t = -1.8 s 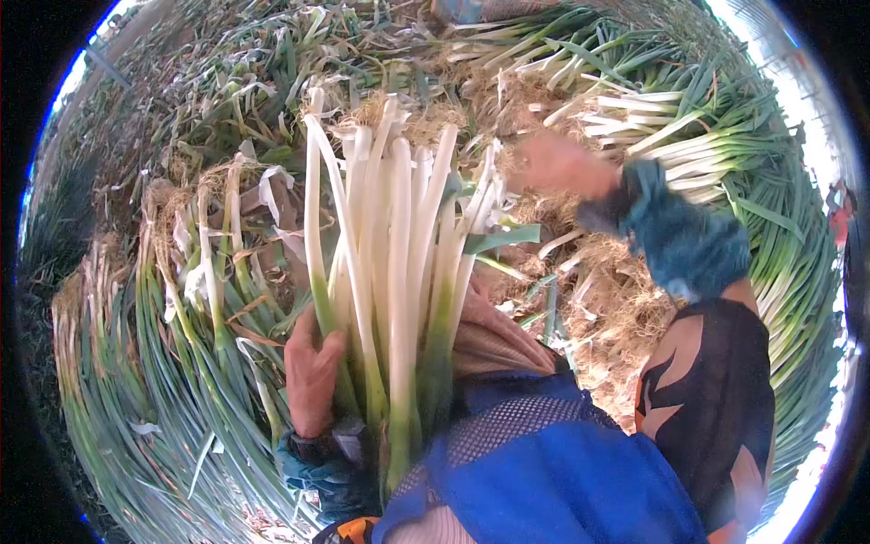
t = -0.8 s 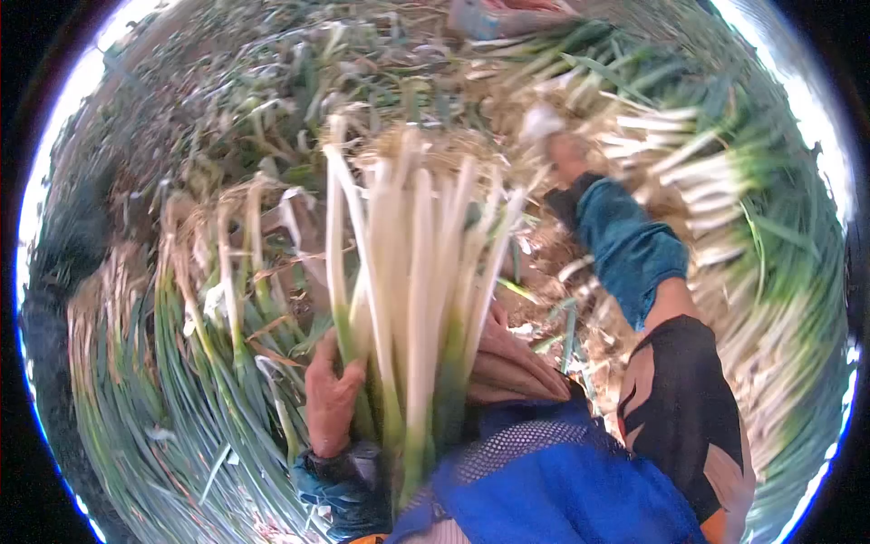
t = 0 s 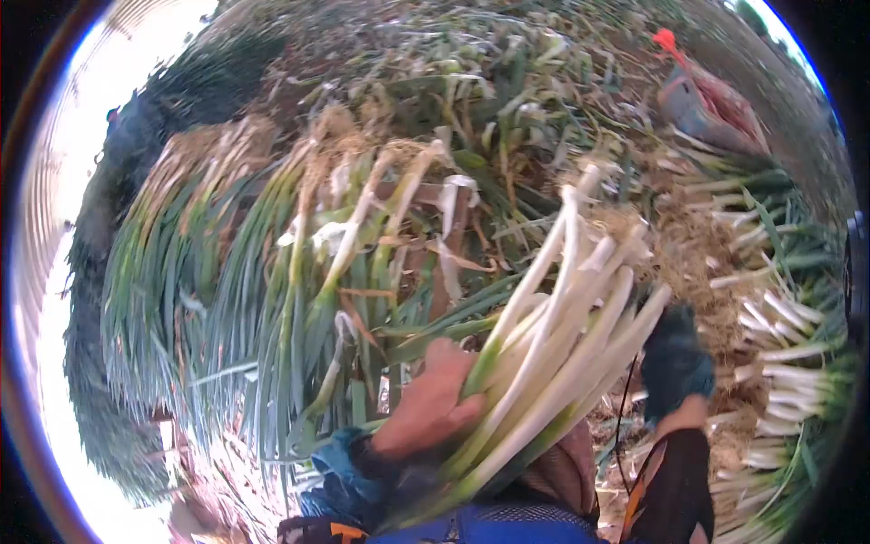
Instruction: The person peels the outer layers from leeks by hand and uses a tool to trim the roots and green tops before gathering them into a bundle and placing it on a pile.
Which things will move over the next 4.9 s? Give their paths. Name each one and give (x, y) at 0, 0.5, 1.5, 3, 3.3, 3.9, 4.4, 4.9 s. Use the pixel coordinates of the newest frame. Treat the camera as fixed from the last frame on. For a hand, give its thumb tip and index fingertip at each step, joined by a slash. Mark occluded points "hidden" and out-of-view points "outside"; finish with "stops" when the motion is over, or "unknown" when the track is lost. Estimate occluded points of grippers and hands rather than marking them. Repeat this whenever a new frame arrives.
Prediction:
bundle of peeled leeks: (541, 360) (555, 343) (556, 348) (531, 385) (528, 378) (528, 376) stops
left hand: (476, 396)/(475, 359) (479, 394)/(484, 352) (472, 389)/(474, 359) (457, 405)/(457, 381) (461, 406)/(461, 374) (458, 402)/(459, 373) (458, 404)/(465, 370) (457, 399)/(466, 364)
right hand: (657, 303)/(663, 291) (643, 299)/(649, 287) (638, 313)/(645, 299) (626, 404)/(614, 381) (619, 251)/(639, 226) (658, 150)/(674, 138) (668, 127)/(679, 127) (642, 265)/(642, 259)

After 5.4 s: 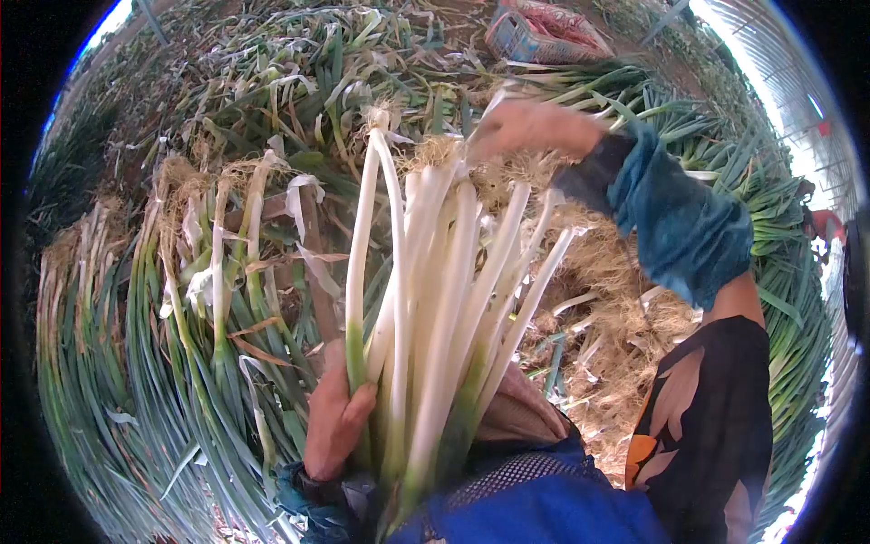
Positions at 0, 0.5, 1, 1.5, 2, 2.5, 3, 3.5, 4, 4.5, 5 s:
bundle of peeled leeks: (427, 324) (419, 327) (429, 343) (431, 347) (430, 348) (433, 340) (431, 343) (430, 331) (425, 329) (448, 362) (467, 406)
left hand: (365, 389)/(360, 351) (364, 386)/(352, 347) (371, 391)/(363, 354) (373, 390)/(364, 358) (369, 394)/(369, 359) (370, 393)/(371, 361) (363, 393)/(359, 355) (369, 387)/(364, 350) (366, 381)/(361, 345) (395, 416)/(385, 376) (416, 449)/(409, 392)
right hand: (478, 156)/(488, 148) (501, 116)/(502, 114) (440, 198)/(428, 189) (438, 196)/(440, 192) (570, 183)/(581, 162) (541, 206)/(531, 200) (563, 144)/(562, 137) (462, 210)/(466, 192) (552, 176)/(549, 157) (473, 152)/(475, 130) (411, 409)/(392, 332)

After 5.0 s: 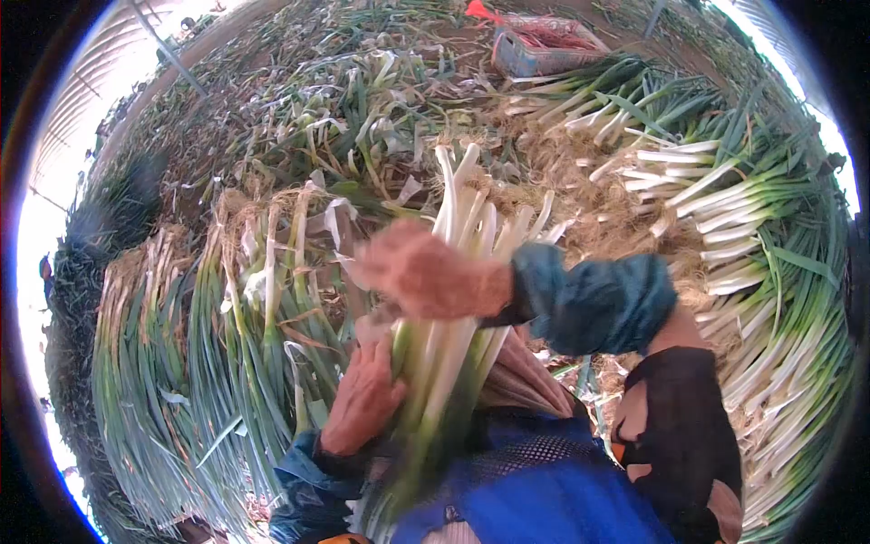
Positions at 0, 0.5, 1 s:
bundle of peeled leeks: (438, 347) (449, 374) (463, 370)
left hand: (395, 381)/(389, 330) (399, 369)/(396, 347) (482, 377)/(475, 331)
right hand: (371, 321)/(363, 269) (423, 320)/(431, 310) (451, 303)/(470, 290)

